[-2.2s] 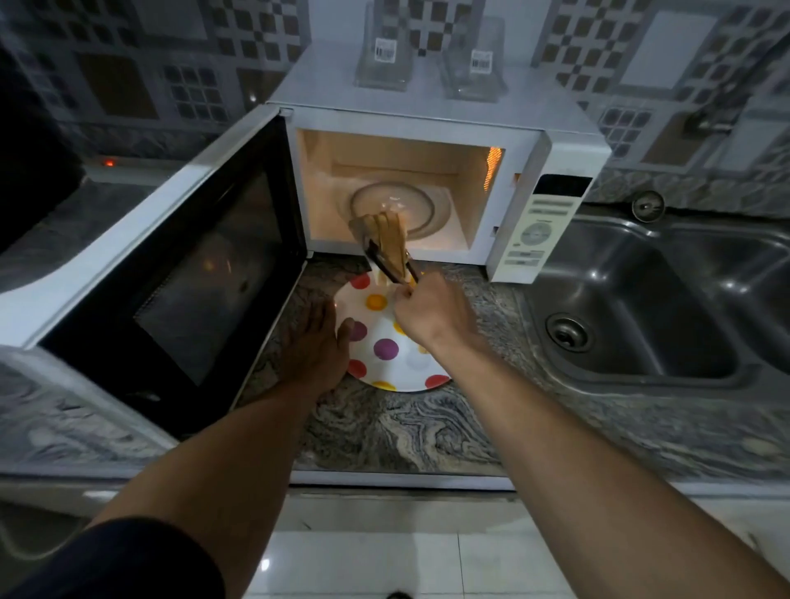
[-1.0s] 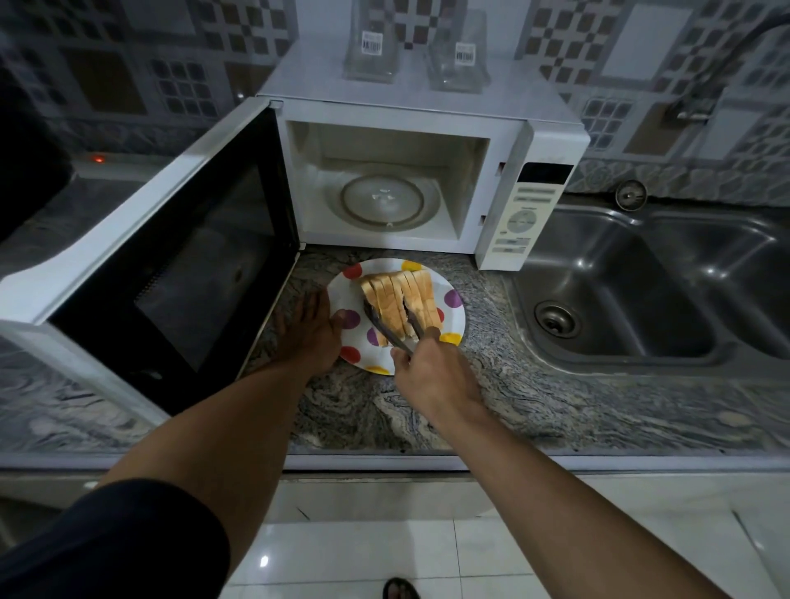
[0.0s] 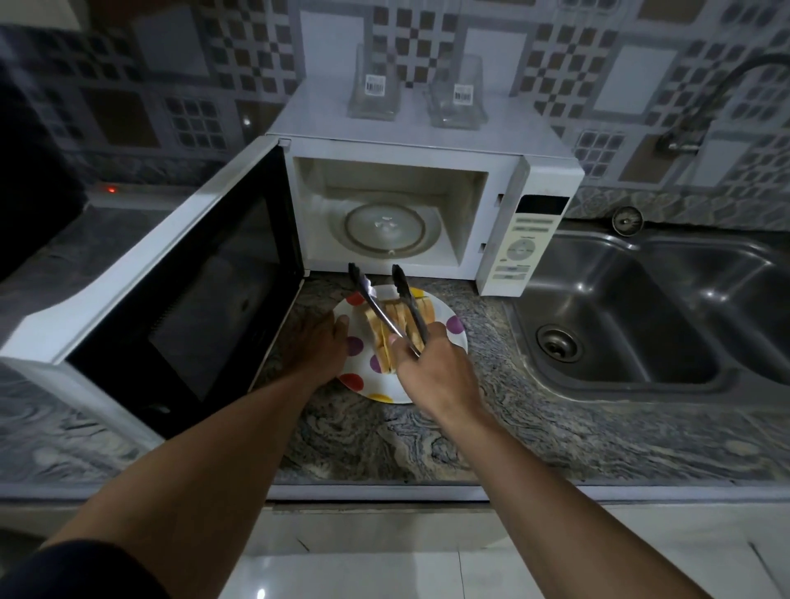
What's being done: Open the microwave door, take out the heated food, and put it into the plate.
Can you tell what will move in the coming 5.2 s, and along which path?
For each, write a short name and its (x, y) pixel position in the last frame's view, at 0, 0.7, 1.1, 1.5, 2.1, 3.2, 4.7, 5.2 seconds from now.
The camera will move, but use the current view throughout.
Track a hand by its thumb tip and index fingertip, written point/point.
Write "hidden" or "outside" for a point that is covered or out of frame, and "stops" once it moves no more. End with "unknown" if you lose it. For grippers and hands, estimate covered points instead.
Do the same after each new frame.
metal tongs: (400, 325) (387, 263) (404, 239) (412, 236) (408, 233) (418, 240) (343, 322) (356, 346)
left hand: (338, 312)/(334, 319) (393, 238)/(391, 249) (404, 203)/(405, 207) (413, 199)/(413, 199) (403, 194)/(405, 197) (417, 208)/(414, 210) (347, 296)/(343, 294) (368, 320)/(351, 323)
right hand: (397, 331)/(419, 334) (392, 286)/(382, 292) (423, 332)/(422, 324) (422, 299)/(419, 286) (420, 297)/(414, 285) (423, 245)/(417, 220) (436, 336)/(444, 302) (438, 337)/(447, 311)

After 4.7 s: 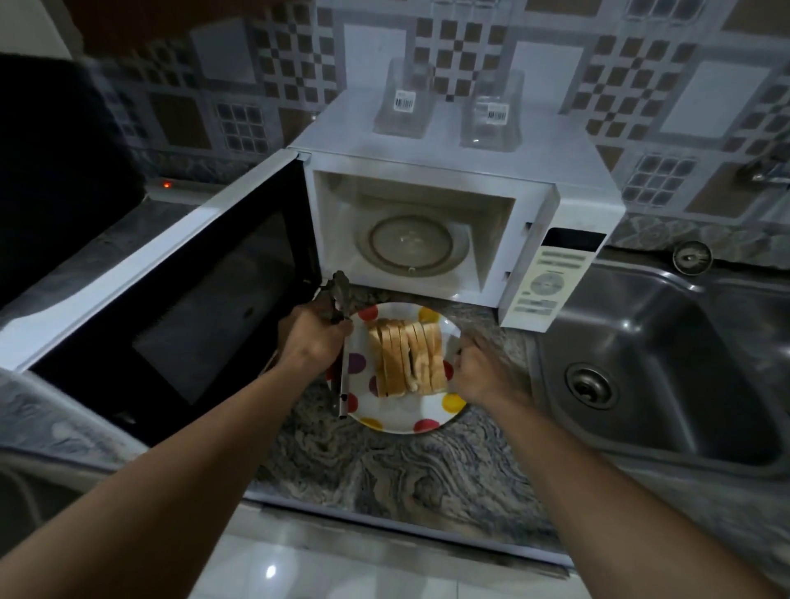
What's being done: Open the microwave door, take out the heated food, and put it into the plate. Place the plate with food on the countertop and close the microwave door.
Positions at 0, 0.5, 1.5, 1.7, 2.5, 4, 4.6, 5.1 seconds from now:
metal tongs: (342, 343) (358, 366) (349, 374) (346, 373) (341, 356) outside outside outside
stack of bread slices: (407, 357) (407, 357) (407, 357) (406, 361) (410, 349) outside outside outside
polka-dot plate: (402, 368) (402, 368) (402, 368) (399, 371) (403, 361) outside outside outside
left hand: (350, 317)/(346, 315) (372, 342)/(356, 343) (339, 359)/(337, 355) (336, 357)/(333, 350) (338, 340)/(344, 312) outside outside outside
right hand: (442, 368)/(457, 331) (445, 368)/(461, 340) (459, 373)/(454, 355) (458, 376)/(459, 352) (457, 376)/(467, 328) outside outside outside

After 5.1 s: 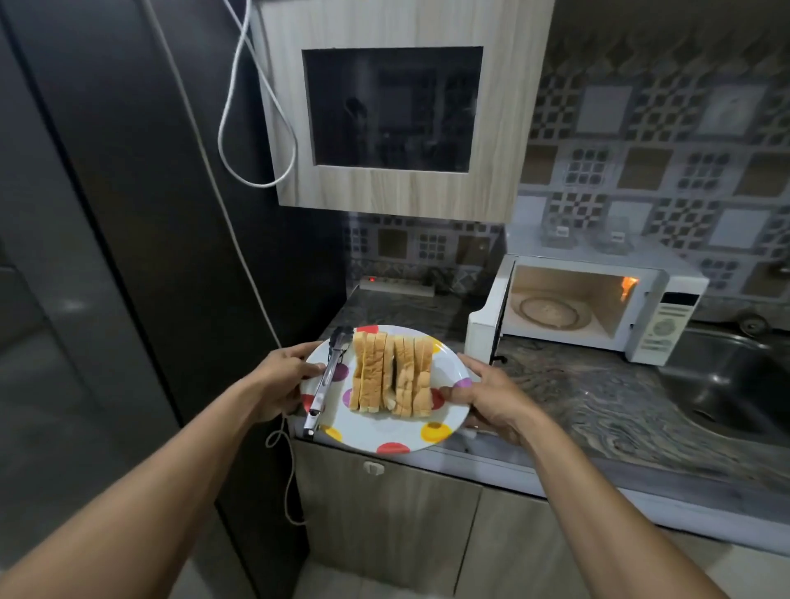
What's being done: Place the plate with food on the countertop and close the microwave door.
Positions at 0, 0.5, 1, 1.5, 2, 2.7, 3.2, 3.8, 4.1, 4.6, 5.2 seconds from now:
metal tongs: (326, 379) (306, 345) (320, 342) (338, 347) (349, 346) stops
stack of bread slices: (391, 374) (357, 342) (362, 343) (376, 350) (385, 351) stops
polka-dot plate: (385, 389) (352, 349) (356, 345) (369, 350) (378, 350) stops
microwave door: (491, 315) (491, 315) (491, 315) (491, 315) (491, 315) (491, 315) (491, 315) (491, 315) (491, 315) (489, 327) (549, 330)
left hand: (320, 371)/(332, 348) (301, 338)/(308, 318) (315, 337)/(323, 321) (336, 342)/(343, 331) (349, 343)/(352, 335) (354, 343)/(354, 335) (350, 344)/(354, 339) (350, 325)/(354, 321) (397, 297)/(401, 293) (495, 279)/(506, 272) (550, 288)/(548, 273)
right hand: (439, 400)/(437, 364) (399, 358)/(401, 329) (392, 355)/(395, 328) (401, 359)/(404, 338) (405, 360)/(413, 343) (405, 359)/(418, 349) (403, 357)/(414, 350) (413, 337)/(420, 335) (424, 304)/(438, 289) (491, 303)/(510, 275) (587, 306)/(595, 279)

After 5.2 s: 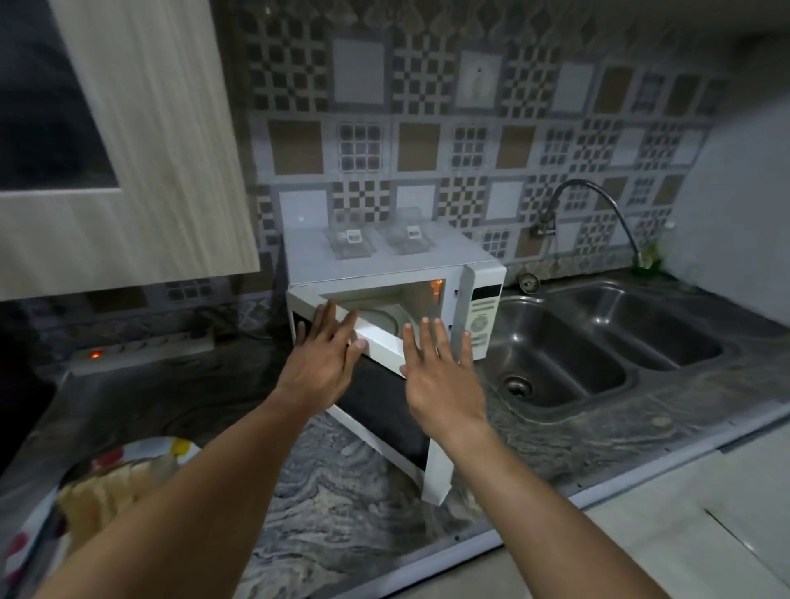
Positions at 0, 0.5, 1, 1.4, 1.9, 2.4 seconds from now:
microwave door: (373, 389) (391, 359) (385, 337) (387, 326) stops
left hand: (359, 338)/(351, 310) (394, 318)/(369, 302) (405, 293)/(384, 265) (406, 286)/(383, 262) (400, 281)/(380, 262) (402, 276)/(384, 253)
right hand: (413, 358)/(412, 316) (440, 318)/(438, 283) (437, 288)/(442, 261) (435, 278)/(437, 258) stops

